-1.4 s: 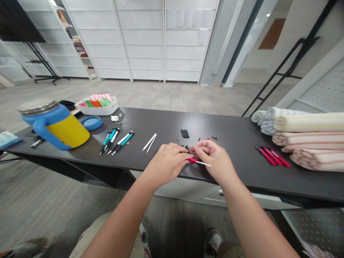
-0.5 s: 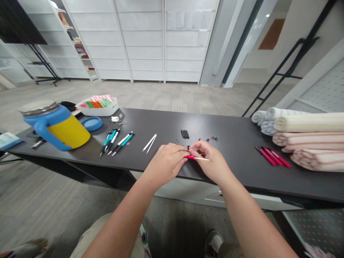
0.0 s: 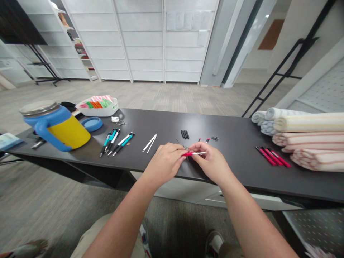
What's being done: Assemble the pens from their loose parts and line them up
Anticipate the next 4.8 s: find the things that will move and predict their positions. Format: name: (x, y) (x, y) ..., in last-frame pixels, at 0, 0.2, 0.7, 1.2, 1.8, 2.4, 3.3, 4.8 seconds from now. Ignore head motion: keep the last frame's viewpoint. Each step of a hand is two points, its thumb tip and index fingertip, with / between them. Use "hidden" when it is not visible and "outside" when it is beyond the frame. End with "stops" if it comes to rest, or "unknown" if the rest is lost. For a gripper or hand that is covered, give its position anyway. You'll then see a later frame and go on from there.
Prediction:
red pen barrel with refill: (187, 154) (185, 152) (184, 152) (182, 151) (181, 148) (182, 150) (168, 138) (173, 142)
small metal spring: hidden hidden hidden (197, 147) (202, 145) (194, 150) (172, 125) (181, 132)
thin black pen tube: (188, 134) (188, 134) (188, 134) (188, 134) (188, 134) (188, 134) (188, 134) (205, 150)
left hand: (184, 158)/(189, 155) (182, 155)/(187, 152) (182, 155)/(187, 154) (181, 155)/(186, 153) (179, 151)/(182, 149) (180, 154)/(184, 151) (169, 143)/(171, 139) (173, 146)/(175, 143)
right hand: (191, 154)/(190, 151) (191, 154)/(190, 153) (191, 153)/(189, 149) (197, 150)/(195, 151) (205, 147)/(205, 147) (197, 150)/(196, 152) (193, 137)/(191, 132) (209, 144)/(206, 147)

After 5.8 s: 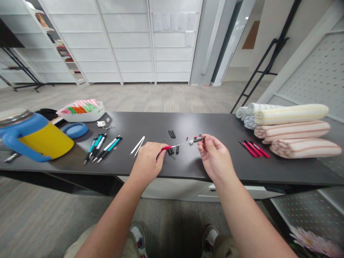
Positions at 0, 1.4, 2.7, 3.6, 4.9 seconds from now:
red pen barrel with refill: (166, 148) (166, 148) (170, 151) (170, 152) (169, 155)
thin black pen tube: (199, 139) (203, 143) (181, 151) (179, 153) (180, 155)
left hand: (164, 151)/(168, 149) (164, 151)/(168, 149) (167, 155)/(172, 152) (166, 153)/(170, 151) (171, 158)/(173, 152)
right hand: (206, 137)/(204, 137) (209, 137)/(208, 140) (184, 152)/(184, 151) (180, 156)/(178, 155) (179, 158)/(177, 157)

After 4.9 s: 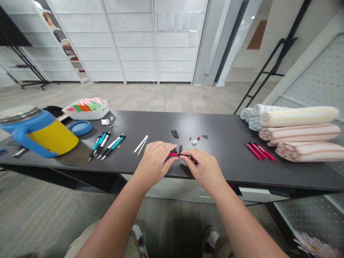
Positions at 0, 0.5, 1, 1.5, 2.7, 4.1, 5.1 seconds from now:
red pen barrel with refill: (173, 155) (176, 156) (174, 154) (158, 147) (153, 142) (160, 145) (160, 145)
thin black pen tube: (183, 155) (182, 157) (181, 156) (163, 142) (141, 135) (148, 140) (147, 140)
small pen click button: hidden hidden hidden hidden (192, 144) (176, 151) (175, 152)
left hand: (174, 158)/(176, 152) (174, 158)/(178, 155) (174, 158)/(177, 153) (163, 148)/(164, 146) (150, 138)/(149, 137) (160, 144)/(157, 142) (159, 143)/(156, 141)
right hand: (183, 157)/(181, 157) (182, 159)/(179, 158) (180, 158)/(178, 158) (201, 141)/(200, 135) (192, 144)/(193, 145) (178, 154)/(177, 154) (178, 154)/(177, 160)

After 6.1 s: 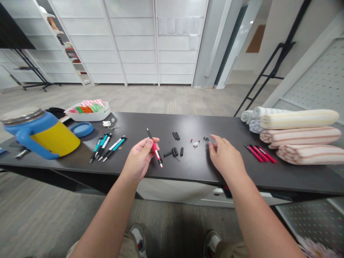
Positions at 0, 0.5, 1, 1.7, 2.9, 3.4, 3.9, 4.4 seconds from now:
red pen barrel with refill: (155, 149) (153, 152) (149, 146) (154, 145) (170, 155) (166, 152) hidden hidden
thin black pen tube: (149, 135) (153, 134) (156, 134) (154, 133) (175, 145) (173, 147) (175, 154) (175, 153)
black rubber pen grip: (168, 153) (168, 153) (168, 153) (160, 139) (181, 152) (190, 149) (189, 148) (186, 149)
small pen click button: (161, 166) (152, 169) hidden hidden hidden hidden hidden hidden
left hand: (153, 140)/(158, 142) (153, 141)/(158, 143) (157, 143)/(156, 146) (161, 141)/(160, 146) (176, 154)/(176, 153) (171, 153)/(175, 155) (173, 158)/(176, 156) (171, 157)/(175, 155)
right hand: (210, 144)/(210, 137) (210, 146)/(210, 146) (208, 144)/(210, 147) (193, 155)/(188, 157) (182, 156)/(179, 153) (193, 147)/(188, 148) (192, 148)/(187, 146) (188, 150)/(185, 150)

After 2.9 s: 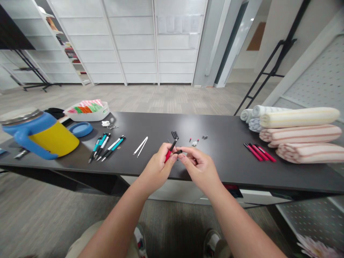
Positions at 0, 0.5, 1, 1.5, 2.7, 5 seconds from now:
red pen barrel with refill: (168, 154) (164, 151) hidden hidden hidden (160, 161)
thin black pen tube: (174, 144) (171, 146) (174, 153) (173, 152) (171, 150) (169, 156)
black rubber pen grip: (179, 152) (188, 148) (187, 148) (184, 148) (186, 154) (179, 155)
left hand: (175, 154)/(174, 153) (170, 153)/(173, 154) (171, 157)/(175, 156) (170, 157)/(174, 154) (168, 156)/(172, 151) (171, 161)/(174, 157)
right hand: (181, 155)/(177, 152) (191, 146)/(186, 148) (190, 147)/(186, 145) (186, 149)/(184, 150) (185, 153)/(185, 158) unknown

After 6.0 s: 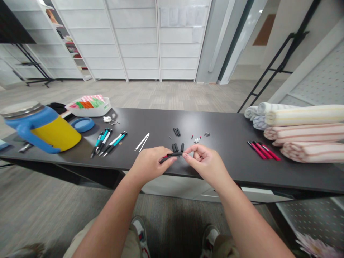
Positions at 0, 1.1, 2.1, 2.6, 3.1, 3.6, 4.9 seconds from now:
black rubber pen grip: (177, 154) (174, 159) (172, 159) (173, 153) (174, 152) (176, 154) (177, 157)
silver pen tip cone: hidden hidden hidden hidden (184, 144) (182, 151) (183, 157)
right hand: (185, 156)/(185, 157) (180, 163)/(183, 163) (178, 163)/(179, 162) (192, 153)/(194, 152) (192, 148)/(189, 144) (187, 152)/(184, 147) (184, 150)/(181, 148)

